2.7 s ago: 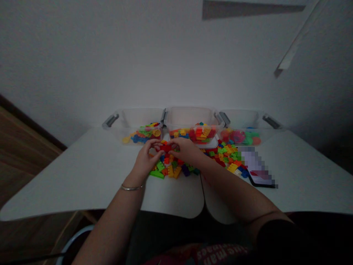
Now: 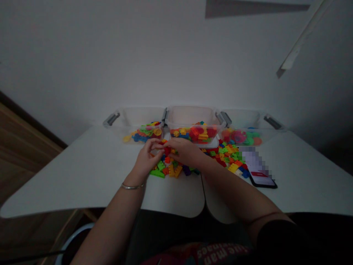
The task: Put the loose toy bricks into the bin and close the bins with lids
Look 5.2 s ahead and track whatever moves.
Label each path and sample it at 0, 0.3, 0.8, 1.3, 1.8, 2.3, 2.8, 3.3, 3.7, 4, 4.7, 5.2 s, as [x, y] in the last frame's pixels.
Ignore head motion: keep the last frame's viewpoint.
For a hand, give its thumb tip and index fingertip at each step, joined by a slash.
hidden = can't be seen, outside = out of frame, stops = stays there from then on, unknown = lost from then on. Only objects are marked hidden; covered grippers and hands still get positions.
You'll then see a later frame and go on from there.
small red toy brick: [167, 151] [169, 148] [194, 121] [202, 123] hidden hidden hidden hidden hidden hidden hidden hidden
long yellow toy brick: hidden hidden hidden hidden [157, 156] [156, 153] [159, 150] [164, 147] [166, 148] [177, 133] [201, 123] hidden
left hand: [164, 150]/[160, 143] [161, 149]/[162, 144] [153, 147]/[159, 148] [158, 148]/[163, 148] [151, 153]/[153, 150] [154, 154]/[155, 150] [155, 151]/[155, 148] [161, 147]/[158, 144] [162, 148]/[159, 145] [165, 163]/[165, 153] [168, 155]/[168, 146] [153, 152]/[155, 152]
right hand: [167, 154]/[162, 151] [170, 149]/[168, 148] [194, 124]/[191, 122] [203, 122]/[200, 124] [200, 121]/[197, 123] [180, 136]/[176, 139] [174, 145]/[172, 147] [171, 151]/[168, 147] [172, 150]/[169, 147] [185, 133]/[181, 132] [206, 119]/[203, 120] [196, 123]/[198, 123]

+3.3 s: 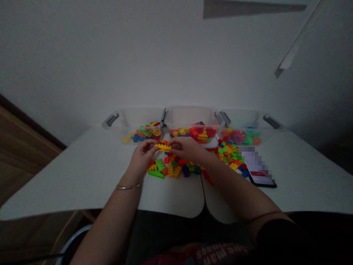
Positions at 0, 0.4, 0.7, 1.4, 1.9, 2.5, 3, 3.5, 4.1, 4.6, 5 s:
long yellow toy brick: [163, 147] [165, 148] [176, 132] [200, 122] hidden hidden hidden hidden hidden hidden hidden
small red toy brick: hidden hidden hidden hidden hidden hidden hidden hidden [163, 150] [167, 153] [171, 146]
left hand: [160, 147]/[157, 144] [161, 148]/[158, 145] [164, 163]/[164, 153] [167, 155]/[167, 146] [152, 152]/[154, 152] [156, 155]/[161, 153] [157, 155]/[158, 151] [158, 154]/[158, 153] [164, 153]/[161, 144] [166, 157]/[163, 146] [166, 155]/[163, 146]
right hand: [171, 151]/[167, 147] [171, 150]/[168, 147] [184, 133]/[180, 131] [205, 118]/[202, 119] [195, 123]/[197, 123] [191, 126]/[193, 123] [169, 152]/[167, 147] [168, 158]/[165, 149] [169, 153]/[160, 146] [169, 155]/[158, 151] [170, 149]/[169, 146]

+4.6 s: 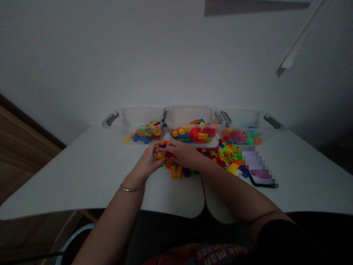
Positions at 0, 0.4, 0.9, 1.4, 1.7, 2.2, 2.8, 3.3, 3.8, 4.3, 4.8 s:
small red toy brick: [167, 154] [171, 147] [208, 113] hidden hidden hidden hidden hidden hidden hidden hidden
yellow toy brick: [160, 155] [159, 154] [158, 153] [158, 152] [159, 150] [161, 148] [165, 151] [171, 141] [202, 116] [201, 126] hidden
left hand: [167, 158]/[163, 146] [166, 156]/[164, 146] [163, 155]/[163, 150] [162, 153]/[162, 147] [160, 153]/[162, 143] [164, 150]/[153, 130] [168, 154]/[163, 134] [161, 150]/[162, 141] [152, 149]/[151, 146] [151, 151]/[151, 148] [150, 151]/[153, 145]
right hand: [169, 155]/[158, 151] [170, 150]/[169, 147] [208, 115]/[203, 112] [201, 120]/[202, 126] [204, 117]/[200, 115] [174, 141]/[172, 140] [168, 152]/[168, 152] [174, 142]/[174, 140] [206, 117]/[203, 114] [200, 122]/[202, 127] [196, 123]/[196, 124]

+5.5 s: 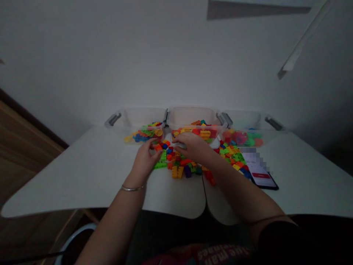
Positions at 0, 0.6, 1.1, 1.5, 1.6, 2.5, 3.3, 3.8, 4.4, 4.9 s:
orange toy brick: [158, 148] [165, 150] [168, 150] [173, 146] [181, 135] hidden hidden hidden hidden hidden
lime green toy brick: [163, 157] hidden hidden hidden hidden [162, 157] [162, 155] [162, 154] [169, 151] [172, 148]
long lime green toy brick: [160, 165] [160, 165] hidden hidden hidden hidden [161, 162] [160, 160] [165, 159] [165, 158]
left hand: [161, 150]/[157, 139] [167, 152]/[167, 148] [168, 152]/[167, 147] [168, 152]/[167, 147] [166, 152]/[166, 146] [169, 163]/[168, 148] [168, 164]/[161, 148] [168, 161]/[164, 148] [172, 162]/[170, 144] [171, 161]/[169, 143]
right hand: [175, 147]/[172, 145] [167, 153]/[166, 152] [167, 151]/[171, 149] [172, 148]/[172, 144] [180, 139]/[180, 136] [201, 120]/[206, 130] [199, 121]/[196, 121] [177, 141]/[175, 141] [168, 155]/[169, 150] [172, 152]/[171, 149]

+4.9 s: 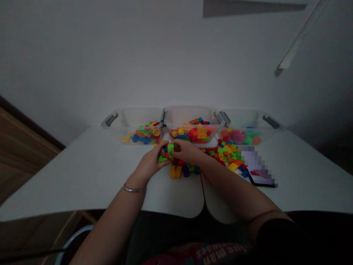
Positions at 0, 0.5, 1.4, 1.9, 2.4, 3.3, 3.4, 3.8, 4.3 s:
lime green toy brick: [170, 149] [182, 127] [206, 130] [209, 131] [212, 132] stops
long lime green toy brick: [163, 158] [160, 154] [158, 152] [159, 151] [163, 151] [165, 153] [166, 152] [181, 130] [200, 128]
left hand: [169, 162]/[167, 143] [166, 158]/[165, 150] [162, 154]/[160, 145] [162, 154]/[161, 145] [163, 154]/[164, 148] [165, 156]/[165, 147] [165, 156]/[165, 147] [163, 152]/[164, 146] [161, 153]/[162, 147]
right hand: [170, 153]/[169, 150] [181, 131]/[183, 122] [205, 119]/[206, 125] [202, 118]/[202, 124] [178, 136]/[174, 136] [172, 151]/[168, 150] [172, 149]/[168, 149] [191, 126]/[186, 126] [206, 121]/[203, 123]

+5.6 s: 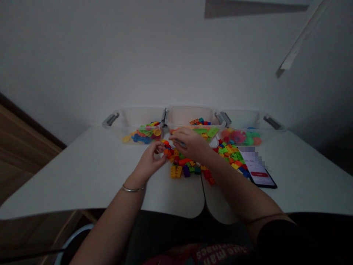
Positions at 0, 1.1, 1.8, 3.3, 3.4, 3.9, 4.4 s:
small orange toy brick: hidden [180, 135] [209, 122] hidden hidden hidden hidden
red-orange toy brick: hidden hidden hidden [167, 151] [168, 150] [169, 150] [173, 142]
left hand: [167, 155]/[165, 146] [163, 149]/[160, 138] [164, 155]/[166, 148] [166, 155]/[166, 149] [165, 154]/[166, 148] [166, 154]/[167, 149] [164, 152]/[165, 147]
right hand: [175, 143]/[168, 142] [178, 137]/[177, 138] [209, 120]/[208, 122] [172, 148]/[169, 145] [170, 151]/[167, 145] [167, 154]/[168, 149] [172, 145]/[171, 142]

